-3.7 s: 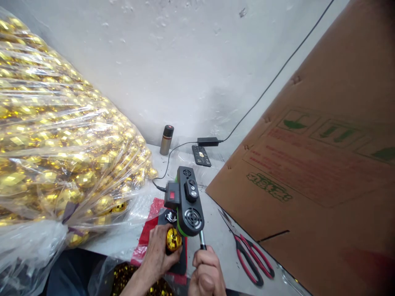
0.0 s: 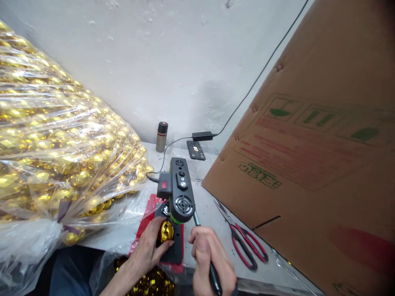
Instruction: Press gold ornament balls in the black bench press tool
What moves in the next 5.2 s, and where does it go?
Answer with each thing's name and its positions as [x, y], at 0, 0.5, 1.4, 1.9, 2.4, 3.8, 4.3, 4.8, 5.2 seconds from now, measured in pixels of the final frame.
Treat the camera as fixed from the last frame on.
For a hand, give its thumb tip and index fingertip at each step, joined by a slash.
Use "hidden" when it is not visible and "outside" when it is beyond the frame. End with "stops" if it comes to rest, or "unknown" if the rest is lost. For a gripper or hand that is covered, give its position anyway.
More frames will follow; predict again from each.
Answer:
gold faceted ornament ball: [167, 231] [167, 230] [170, 232] [170, 233] [170, 232] [165, 256] hidden hidden hidden
gold faceted ornament ball: hidden hidden hidden hidden hidden hidden hidden [145, 213] [164, 229]
left hand: [169, 239]/[167, 220] [174, 237]/[171, 223] [172, 241]/[172, 226] [172, 241]/[172, 227] [173, 240]/[172, 226] [168, 269]/[167, 238] [139, 186]/[142, 181] [142, 206]/[146, 201] [166, 236]/[163, 217]

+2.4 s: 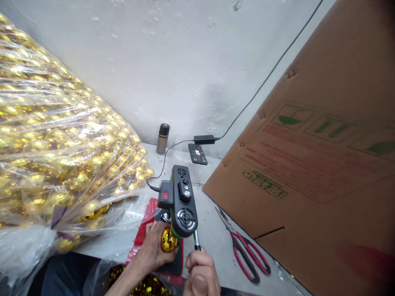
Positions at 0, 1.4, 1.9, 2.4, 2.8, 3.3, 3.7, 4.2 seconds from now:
gold faceted ornament ball: [169, 239] [163, 264] hidden hidden hidden hidden hidden hidden
gold faceted ornament ball: hidden hidden hidden [144, 218] [163, 237] [168, 243] stops
left hand: [171, 248]/[171, 233] [166, 278]/[165, 245] [139, 189]/[142, 184] [141, 212]/[145, 206] [165, 243]/[162, 224] [168, 251]/[171, 229] [172, 248]/[171, 231] [171, 250]/[172, 233]

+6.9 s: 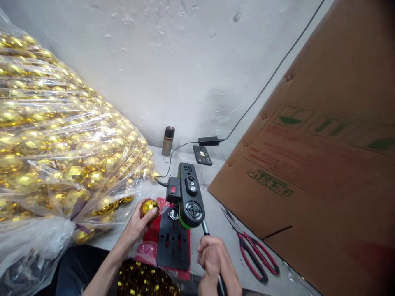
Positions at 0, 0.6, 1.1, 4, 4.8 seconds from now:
gold faceted ornament ball: [150, 210] [171, 235] [174, 238] hidden hidden
gold faceted ornament ball: hidden hidden hidden [146, 211] [174, 235]
left hand: [155, 206]/[152, 202] [174, 244]/[172, 224] [178, 247]/[178, 228] [151, 209]/[147, 202] [174, 245]/[177, 225]
right hand: [212, 243]/[198, 262] [210, 250]/[197, 267] [210, 251]/[198, 272] [212, 245]/[200, 269] [210, 249]/[199, 270]

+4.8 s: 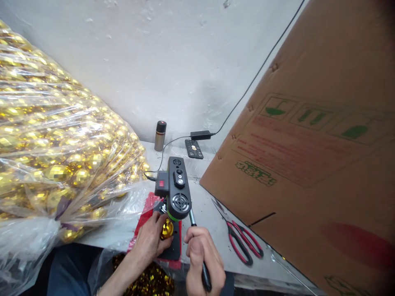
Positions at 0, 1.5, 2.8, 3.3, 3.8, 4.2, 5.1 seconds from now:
gold faceted ornament ball: [167, 228] [168, 231] [169, 230] [152, 244] hidden hidden hidden
gold faceted ornament ball: hidden hidden hidden hidden [135, 210] [148, 220] [164, 228]
left hand: [166, 237]/[169, 218] [172, 239]/[170, 224] [172, 242]/[170, 223] [120, 196]/[127, 189] [140, 209]/[139, 202] [148, 215]/[150, 210] [167, 236]/[168, 223]
right hand: [196, 238]/[185, 259] [195, 248]/[182, 261] [195, 235]/[185, 249] unknown

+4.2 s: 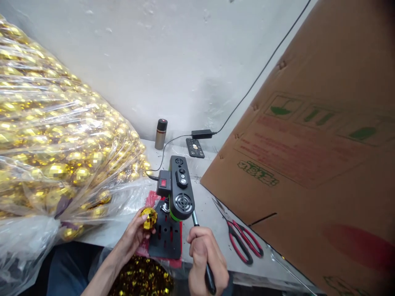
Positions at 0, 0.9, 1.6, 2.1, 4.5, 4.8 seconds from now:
gold faceted ornament ball: [149, 219] [165, 227] [168, 229] [169, 229] hidden hidden
left hand: [149, 214]/[151, 209] [167, 235]/[168, 222] [171, 235]/[172, 220] [171, 236]/[172, 223] unknown
right hand: [197, 238]/[190, 258] [197, 240]/[189, 258] [198, 244]/[184, 258] [198, 249]/[184, 259] unknown

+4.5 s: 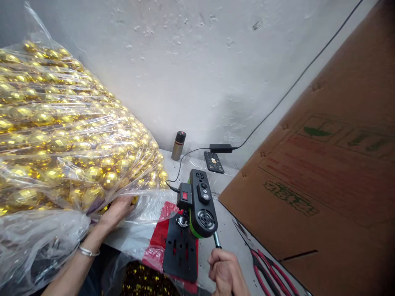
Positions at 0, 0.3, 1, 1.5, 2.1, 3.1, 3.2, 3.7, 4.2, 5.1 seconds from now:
gold faceted ornament ball: hidden [157, 222] [178, 238] [182, 248] [184, 246] [184, 246] [184, 247] [184, 246] [184, 247] hidden
bench press lever with black grip: hidden [223, 243] [223, 245] [222, 245] [222, 246] [217, 252] [217, 252] [216, 253] [210, 255] hidden

